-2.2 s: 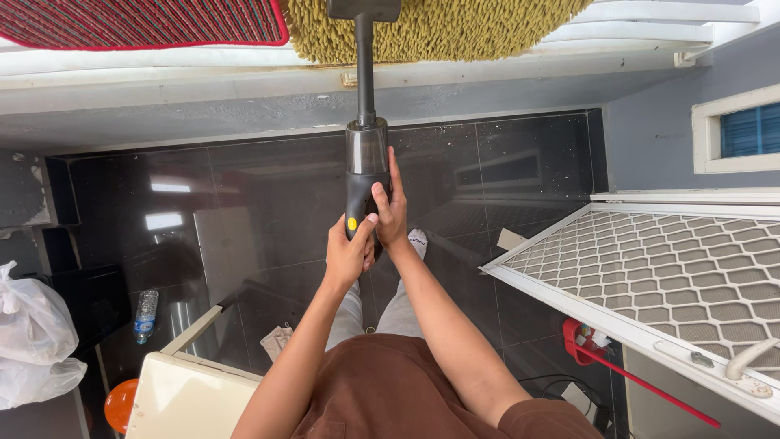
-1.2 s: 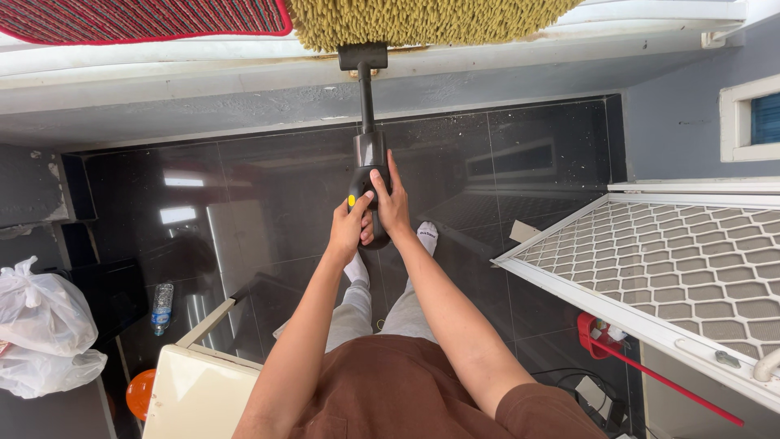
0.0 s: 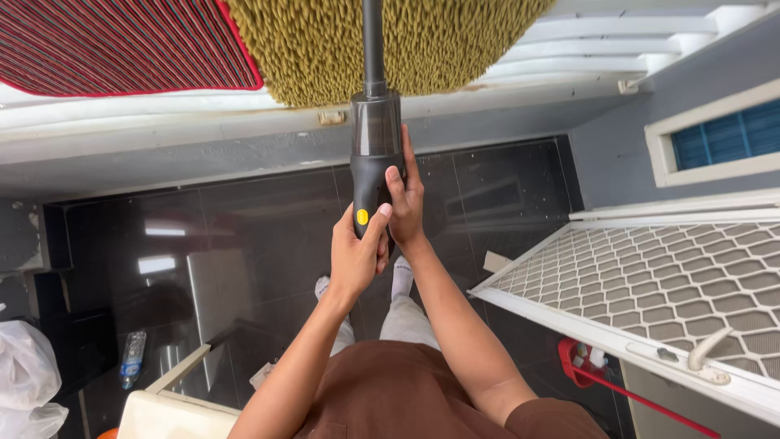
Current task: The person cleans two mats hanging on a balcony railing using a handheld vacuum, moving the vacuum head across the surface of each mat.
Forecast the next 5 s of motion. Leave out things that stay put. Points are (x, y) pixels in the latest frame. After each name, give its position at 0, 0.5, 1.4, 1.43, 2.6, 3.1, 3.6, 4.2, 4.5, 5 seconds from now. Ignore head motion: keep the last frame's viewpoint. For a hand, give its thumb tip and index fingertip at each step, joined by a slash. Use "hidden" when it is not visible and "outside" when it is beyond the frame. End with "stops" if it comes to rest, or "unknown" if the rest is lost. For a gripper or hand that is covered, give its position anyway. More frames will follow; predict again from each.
dark gray handheld vacuum with yellow button: (377, 134) (368, 168) (356, 187) (355, 187) (362, 192) (407, 90) (396, 137) (392, 161) (386, 167) (366, 179)
left hand: (387, 208)/(383, 222) (374, 231)/(371, 243) (361, 233)/(358, 247) (360, 232)/(357, 247) (369, 232)/(366, 245) (406, 166)/(406, 182) (401, 199)/(403, 211) (396, 212)/(395, 232) (394, 215)/(393, 233) (373, 216)/(372, 236)
right hand: (390, 171)/(404, 129) (378, 201)/(392, 164) (366, 211)/(377, 185) (365, 210)/(376, 185) (373, 213)/(381, 193) (420, 127)/(432, 90) (430, 168)/(428, 153) outside outside (463, 410)/(424, 386)

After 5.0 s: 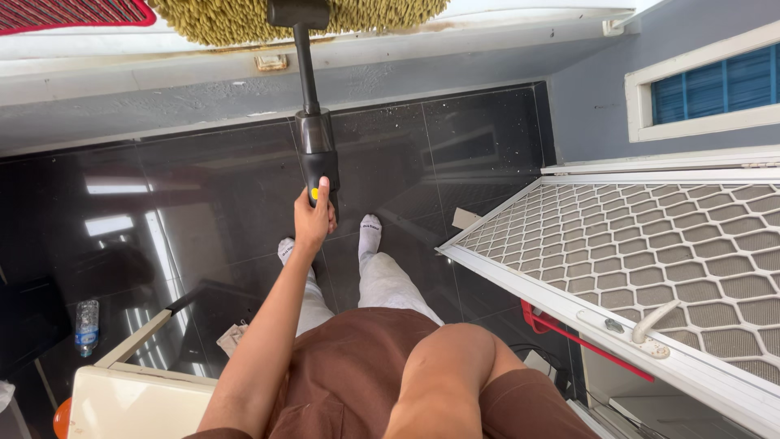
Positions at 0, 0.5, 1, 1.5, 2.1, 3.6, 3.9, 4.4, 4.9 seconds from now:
dark gray handheld vacuum with yellow button: (316, 137) (328, 141) (350, 139) (366, 62) (367, 110) (354, 136) (354, 134) (355, 136) (359, 139)
left hand: (325, 178)/(325, 200) (327, 180)/(332, 203) (350, 188)/(355, 205) (364, 138)/(368, 162) (363, 169)/(365, 193) (357, 174)/(361, 197) (358, 170)/(363, 194) (357, 165)/(360, 190) (374, 187)/(377, 205)
right hand: (334, 429)/(288, 403) (325, 164)/(344, 152) (350, 163)/(359, 141) (377, 102)/(389, 68) (375, 138)/(385, 109) (363, 154)/(366, 141) (363, 151)/(367, 140) (362, 152)/(369, 146) (372, 160)/(372, 143)

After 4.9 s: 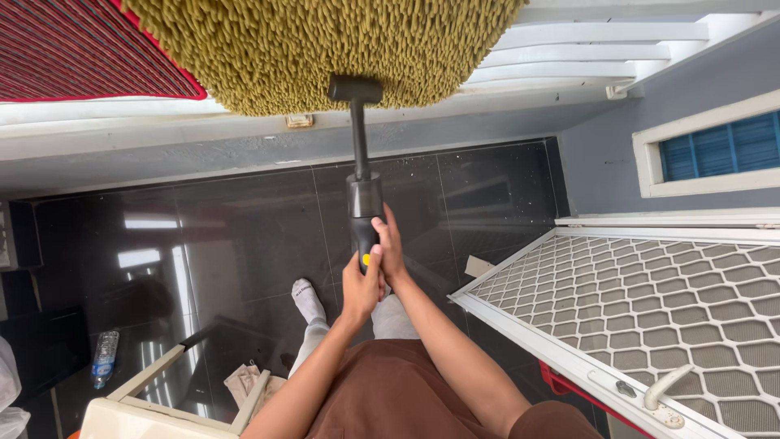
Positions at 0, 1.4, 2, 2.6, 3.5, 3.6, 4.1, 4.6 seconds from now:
dark gray handheld vacuum with yellow button: (364, 200) (410, 172) (402, 182) (396, 188) (397, 188) (396, 181) (443, 162) (462, 123)
left hand: (377, 247)/(380, 264) (408, 226)/(409, 242) (399, 228)/(403, 248) (393, 229)/(398, 248) (390, 215)/(394, 237) (392, 216)/(395, 239) (446, 226)/(449, 245) (454, 193)/(457, 210)
right hand: (376, 219)/(378, 201) (416, 194)/(428, 168) (409, 200)/(417, 181) (401, 202)/(411, 187) (399, 199)/(405, 191) (403, 196)/(409, 185) (459, 189)/(464, 159) (471, 155)/(479, 127)

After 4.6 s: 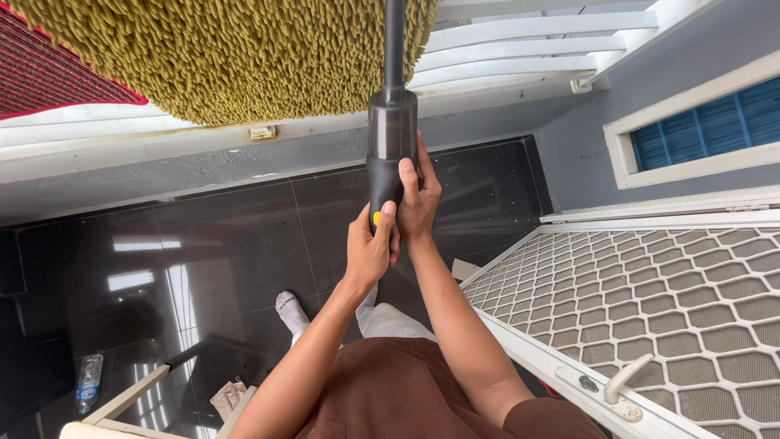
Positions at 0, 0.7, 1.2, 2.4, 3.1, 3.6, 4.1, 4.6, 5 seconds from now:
dark gray handheld vacuum with yellow button: (392, 133) (384, 175) (381, 190) (410, 126) (402, 165) (396, 181) (393, 190) (394, 187) (403, 171)
left hand: (389, 204)/(397, 220) (379, 228)/(385, 248) (377, 235)/(382, 257) (407, 203)/(413, 213) (399, 220)/(403, 238) (395, 226)/(397, 246) (391, 228)/(397, 245) (392, 225)/(395, 245) (401, 228)/(404, 241)
right hand: (406, 164)/(415, 135) (393, 196)/(405, 173) (390, 208)/(400, 189) (426, 160)/(436, 127) (412, 188)/(421, 165) (404, 200)/(412, 182) (399, 204)/(407, 190) (401, 205)/(410, 194) (416, 197)/(422, 173)

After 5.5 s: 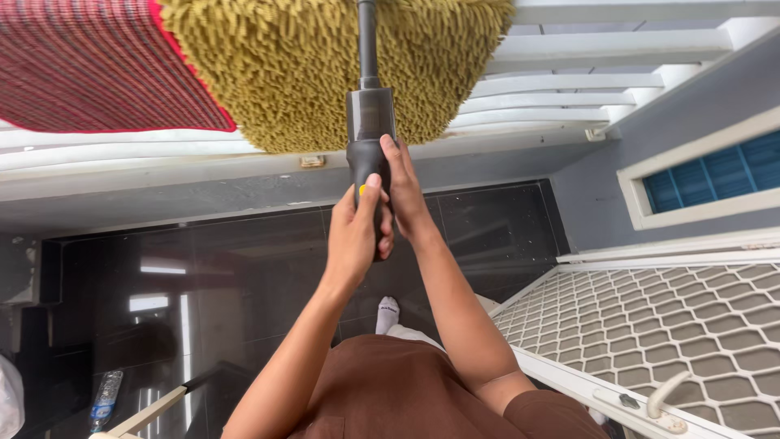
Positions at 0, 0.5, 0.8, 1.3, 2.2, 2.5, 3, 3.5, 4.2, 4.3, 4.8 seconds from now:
dark gray handheld vacuum with yellow button: (370, 121) (246, 138) (315, 135) (424, 132) (439, 137) (427, 140) (430, 128) (403, 129) (250, 136) (265, 136) (320, 149)
left hand: (371, 180)/(383, 203) (255, 201)/(285, 217) (310, 192)/(333, 216) (407, 180)/(419, 209) (459, 195)/(470, 205) (440, 203)/(461, 212) (445, 185)/(458, 200) (421, 198)/(432, 210) (243, 208)/(270, 219) (252, 207)/(278, 217) (305, 214)/(315, 229)
right hand: (392, 138)/(376, 139) (278, 153)/(268, 165) (340, 152)/(326, 167) (432, 181)/(442, 149) (460, 192)/(453, 159) (447, 208)/(442, 167) (455, 194)/(445, 161) (427, 194)/(414, 161) (273, 196)/(298, 151) (285, 196)/(310, 157) (331, 204)/(354, 172)

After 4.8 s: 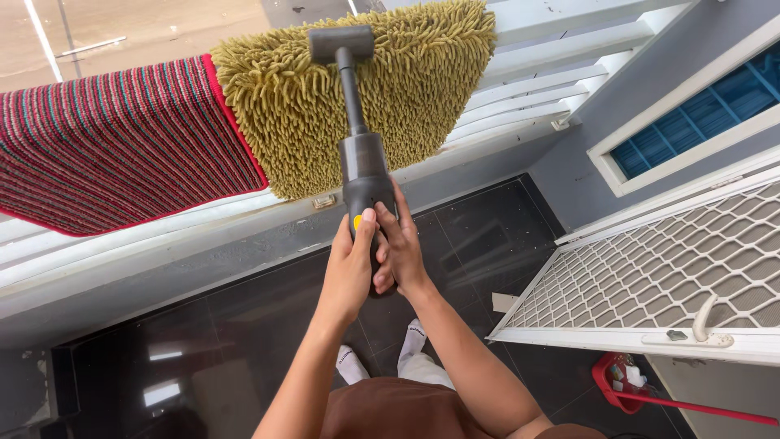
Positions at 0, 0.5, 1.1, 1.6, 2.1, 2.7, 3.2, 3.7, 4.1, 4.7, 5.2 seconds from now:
dark gray handheld vacuum with yellow button: (363, 160) (364, 157) (441, 111) (458, 103) (427, 126) (357, 141) (313, 163) (302, 185) (308, 186) (340, 174) (370, 153)
left hand: (367, 216)/(376, 229) (368, 211)/(377, 225) (440, 152)/(443, 174) (472, 142)/(484, 160) (456, 167)/(467, 179) (384, 196)/(401, 198) (330, 216)/(355, 219) (318, 238)/(343, 244) (322, 244)/(347, 253) (358, 226)/(376, 236) (381, 206)/(397, 219)
right hand: (381, 205)/(387, 178) (380, 204)/(384, 178) (450, 154)/(450, 134) (477, 145)/(466, 132) (456, 158)/(442, 147) (393, 180)/(374, 162) (347, 191)/(336, 171) (334, 212)/(327, 195) (343, 220)/(330, 204) (373, 210)/(361, 196) (394, 191)/(383, 178)

